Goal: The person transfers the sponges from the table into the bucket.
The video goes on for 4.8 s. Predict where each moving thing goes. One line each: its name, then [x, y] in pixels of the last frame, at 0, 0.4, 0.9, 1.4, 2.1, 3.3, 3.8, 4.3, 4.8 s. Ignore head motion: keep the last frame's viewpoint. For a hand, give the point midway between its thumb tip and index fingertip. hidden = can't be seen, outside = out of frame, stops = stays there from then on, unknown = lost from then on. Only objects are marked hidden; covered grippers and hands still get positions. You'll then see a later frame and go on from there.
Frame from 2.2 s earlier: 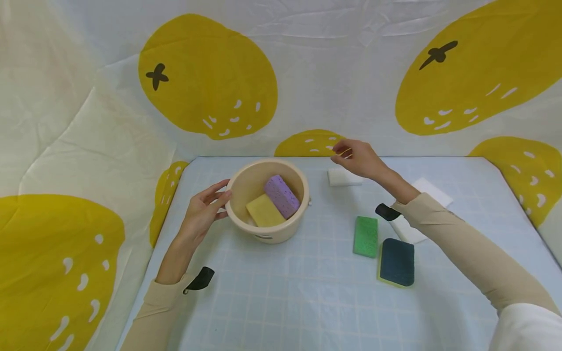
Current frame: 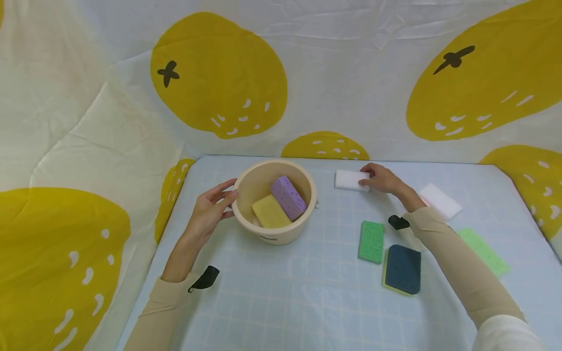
white rectangular sponge: [352, 180] [352, 182] [349, 184] [351, 177] [345, 169] [305, 165] [284, 178] [277, 194] [270, 207]
right hand: [362, 177] [363, 179] [363, 182] [365, 178] [361, 170] [323, 165] [300, 176] [286, 189] [275, 201]

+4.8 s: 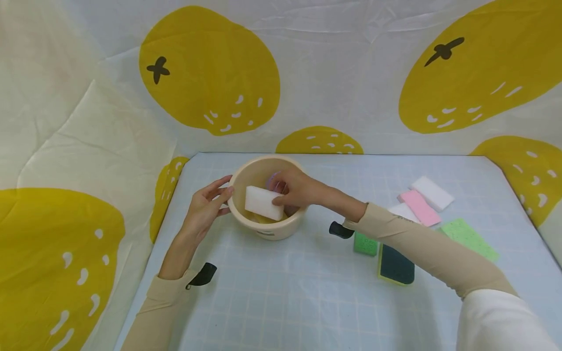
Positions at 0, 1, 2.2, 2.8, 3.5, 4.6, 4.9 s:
right hand: [270, 197] [278, 207] [285, 185] [309, 179] [341, 181] [369, 206] [370, 214]

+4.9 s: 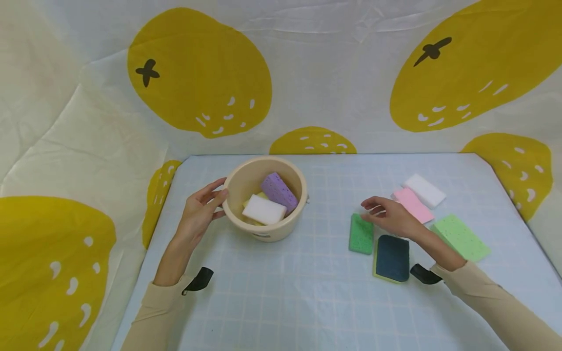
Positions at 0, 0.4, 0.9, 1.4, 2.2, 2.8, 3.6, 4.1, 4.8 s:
small green sponge: [362, 233] [362, 233] [360, 234] [360, 233] [355, 231] [352, 229] [352, 211] [347, 200] [326, 184]
right hand: [363, 213] [364, 220] [364, 226] [364, 227] [361, 222] [360, 217] [360, 198] [356, 186] [337, 167]

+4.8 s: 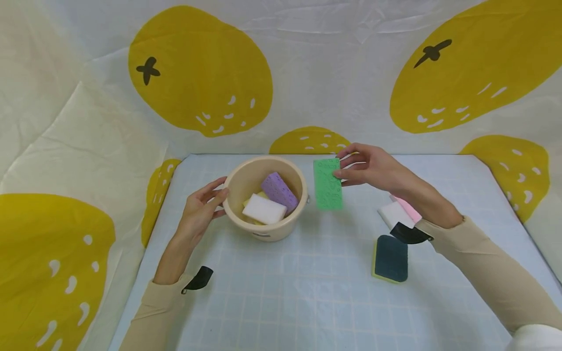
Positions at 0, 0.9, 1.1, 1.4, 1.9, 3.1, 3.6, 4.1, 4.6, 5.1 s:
small green sponge: [328, 183] [288, 178] [282, 179] [272, 180] [259, 188] [256, 198] stops
right hand: [337, 167] [297, 163] [290, 164] [280, 167] [263, 174] [258, 187] [265, 177] [275, 174] [292, 169] [311, 173]

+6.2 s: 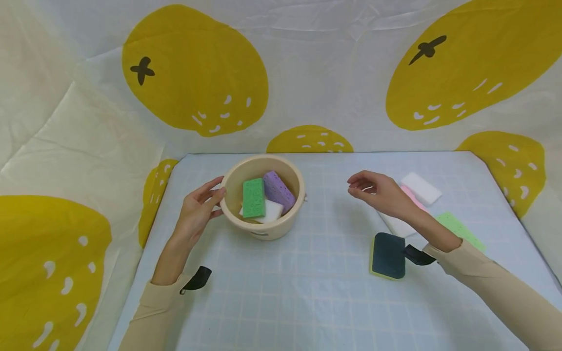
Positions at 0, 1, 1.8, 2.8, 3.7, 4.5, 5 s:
dark teal and yellow scouring sponge: [387, 256] [387, 256] [386, 256] [380, 248] [368, 223] [347, 201] [331, 190]
right hand: [349, 189] [375, 219] [381, 242] [385, 233] [380, 212] [362, 187] [346, 176]

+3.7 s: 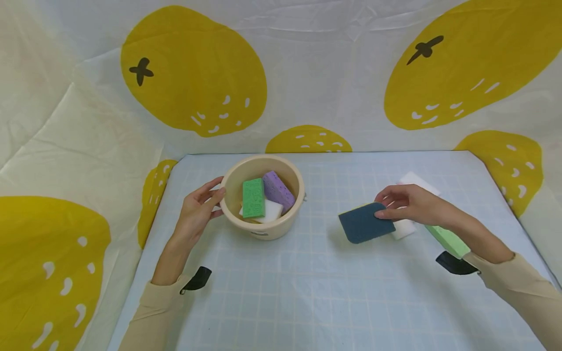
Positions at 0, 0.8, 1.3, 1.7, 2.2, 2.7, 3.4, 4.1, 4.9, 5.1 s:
dark teal and yellow scouring sponge: [367, 222] [346, 200] [331, 189] [317, 182] [295, 178] [275, 180] [270, 198] stops
right hand: [379, 211] [361, 187] [345, 176] [331, 167] [308, 162] [287, 166] [273, 184] [274, 189] [293, 176] [301, 174]

